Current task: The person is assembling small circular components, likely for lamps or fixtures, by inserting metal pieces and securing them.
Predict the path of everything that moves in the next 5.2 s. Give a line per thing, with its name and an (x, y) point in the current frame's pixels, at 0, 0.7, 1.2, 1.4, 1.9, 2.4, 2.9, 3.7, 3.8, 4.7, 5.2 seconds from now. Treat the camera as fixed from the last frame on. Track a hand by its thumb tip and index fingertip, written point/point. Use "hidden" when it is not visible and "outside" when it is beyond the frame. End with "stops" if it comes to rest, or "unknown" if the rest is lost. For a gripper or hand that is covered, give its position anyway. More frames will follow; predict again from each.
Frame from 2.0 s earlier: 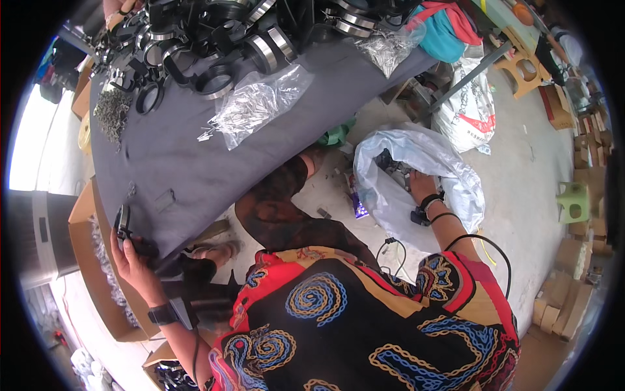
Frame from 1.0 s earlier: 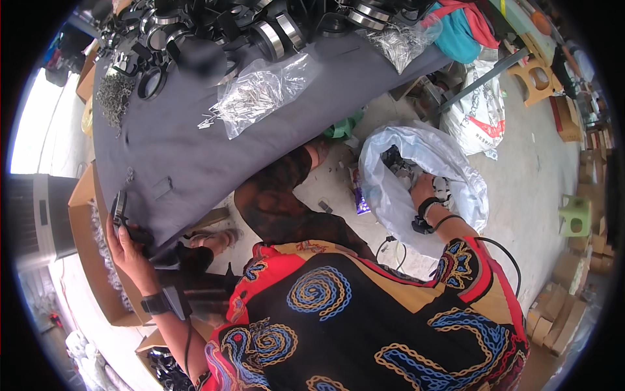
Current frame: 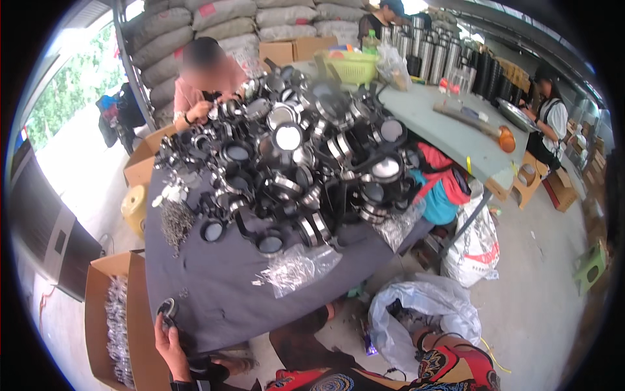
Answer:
bunch of tabbed metal discs: hidden hidden hidden hidden (411, 316) (248, 286) (215, 265) stops
left hand: (173, 329)/(161, 315) (177, 323)/(165, 308) (174, 315)/(163, 301) (171, 318)/(161, 305) (172, 314)/(162, 301) (182, 318)/(169, 304) (184, 317)/(171, 304) (168, 317)/(161, 304) stops
right hand: (419, 217)/(422, 212) (402, 205)/(403, 200) (438, 300)/(437, 296) (437, 307)/(437, 302) (427, 319)/(428, 317) (266, 263)/(272, 248) (220, 243)/(231, 238) (418, 319)/(420, 318) (416, 317)/(416, 310) (438, 311)/(451, 295) (431, 316)/(450, 302)

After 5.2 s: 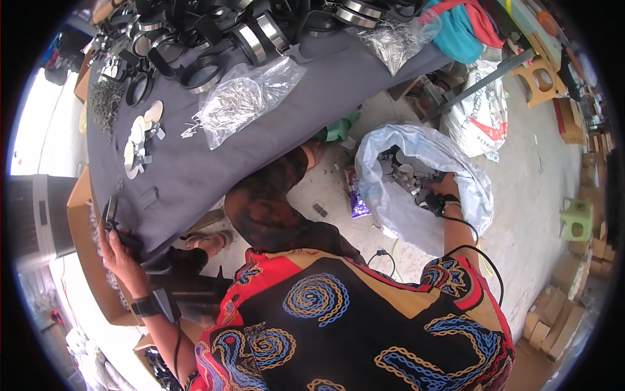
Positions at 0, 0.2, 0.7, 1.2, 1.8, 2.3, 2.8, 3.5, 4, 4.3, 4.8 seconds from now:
bunch of tabbed metal discs: hidden hidden hidden hidden (407, 187) (177, 150) (128, 131) (142, 137) stops
left hand: (111, 232)/(103, 219) (111, 230)/(104, 217) (119, 230)/(108, 219) (120, 225)/(108, 214) (129, 215)/(116, 205) (127, 218)/(115, 206) (126, 217)/(115, 205) (126, 227)/(115, 213) stops
right hand: (427, 185)/(448, 174) (435, 181)/(449, 173) (436, 184)/(455, 168) (443, 180)/(448, 168) (423, 194)/(415, 176) (234, 159)/(179, 152) (154, 140)/(130, 135) (144, 170)/(134, 167) (126, 144)/(125, 139) (140, 157)/(140, 156) (139, 179)/(136, 169)

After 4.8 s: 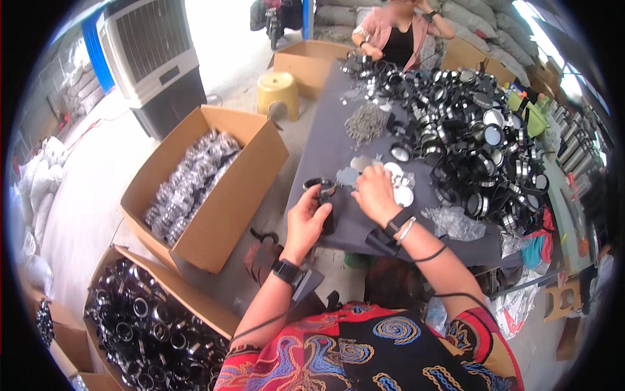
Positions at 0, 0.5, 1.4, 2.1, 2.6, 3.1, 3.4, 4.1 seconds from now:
round metal lid with tab: (348, 177) (364, 187) (311, 187) (312, 185) stops
left hand: (329, 206)/(322, 187) (323, 205)/(315, 185) (327, 206)/(312, 181) (328, 206)/(319, 188) (314, 196)/(315, 188) stops
right hand: (355, 193)/(361, 187) (368, 199)/(371, 198) (327, 192)/(326, 188) (327, 195)/(326, 191) (342, 178)/(339, 173) (352, 179)/(355, 182) (353, 193)/(352, 192) (354, 206)/(355, 203)

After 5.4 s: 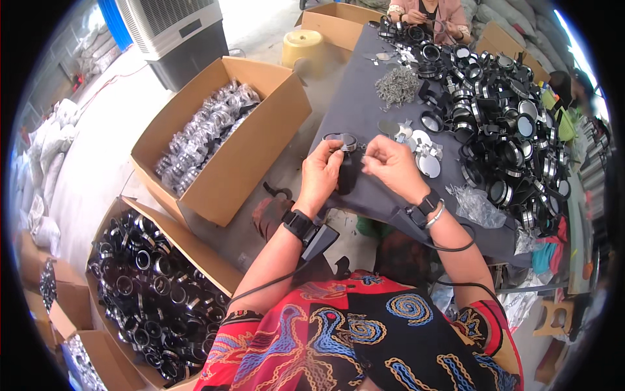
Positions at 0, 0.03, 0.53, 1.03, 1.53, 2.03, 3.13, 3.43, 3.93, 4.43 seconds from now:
small wire spring: (362, 160) (359, 157) (348, 152) (349, 148) hidden hidden hidden hidden hidden hidden
thin metal pin: hidden hidden hidden hidden hidden hidden (435, 168) (369, 158) (350, 153) (350, 148)
right hand: (367, 162)/(371, 161) (361, 158)/(365, 158) (354, 155)/(357, 152) (358, 154)/(361, 153) (386, 166)/(390, 165) (454, 185)/(453, 185) (441, 174)/(441, 168) (374, 153)/(376, 152) (355, 151)/(354, 151) (353, 149)/(352, 153)

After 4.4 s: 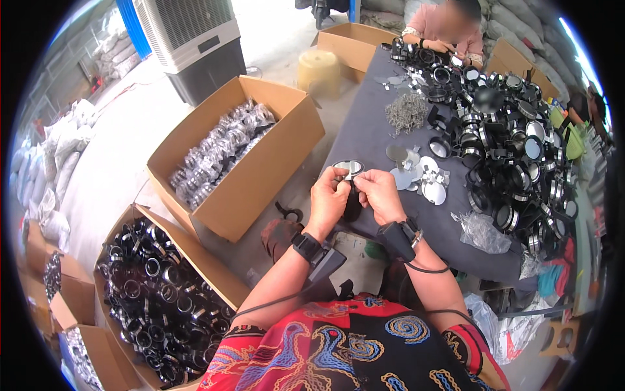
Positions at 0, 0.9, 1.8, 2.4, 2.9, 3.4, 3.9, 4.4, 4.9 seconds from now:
black plastic ring with handle and steel band: (349, 172) (346, 177) (351, 171) (360, 185) stops
round metal lid with tab: (349, 167) (346, 173) (351, 168) (362, 182) (359, 178) (356, 181) hidden hidden hidden
small black plastic cover strip: (408, 215) (408, 215) (408, 215) (407, 220) (367, 191) (359, 182) (341, 185) (344, 189) (344, 191)
left hand: (343, 182)/(345, 176) (345, 184)/(349, 179) (341, 181)/(338, 181) (345, 186)/(341, 189) (349, 183)/(345, 184) (343, 188)/(341, 188) stops
right hand: (356, 179)/(355, 183) (357, 186)/(363, 180) (393, 178)/(393, 178) (404, 221)/(404, 214) (365, 195)/(365, 189) (354, 191)/(358, 182) (350, 185)/(351, 183) (350, 183)/(355, 182) (353, 178)/(354, 178)

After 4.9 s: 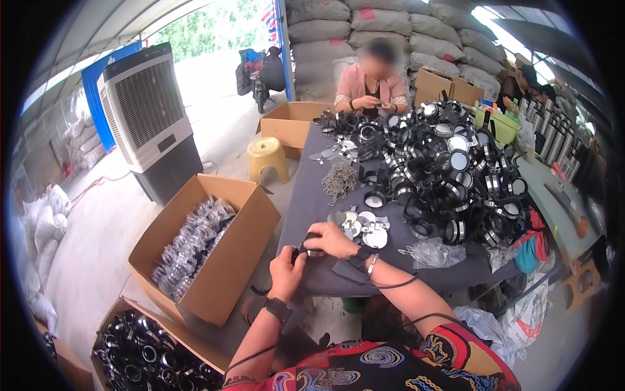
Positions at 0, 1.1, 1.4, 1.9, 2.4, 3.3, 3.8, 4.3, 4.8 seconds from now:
black plastic ring with handle and steel band: hidden hidden hidden (168, 376) (173, 364) (289, 259) (303, 242) stops
round metal lid with tab: hidden hidden hidden hidden hidden (335, 217) (335, 217) (335, 218) (297, 238)
left hand: (304, 254)/(296, 252) (295, 248)/(298, 245) (209, 280)/(211, 276) (177, 381)/(172, 378) (179, 363)/(175, 359) (272, 250)/(277, 245) (315, 257)/(306, 241) (313, 255)/(298, 235) (316, 256)/(300, 233)
right hand: (305, 243)/(307, 243) (391, 185)/(392, 187) (345, 254)/(341, 246) (352, 253)/(349, 250) (382, 266)/(380, 252) (304, 294)/(313, 290) (342, 230)/(341, 228) (343, 221)/(344, 220) (315, 244)/(313, 240)

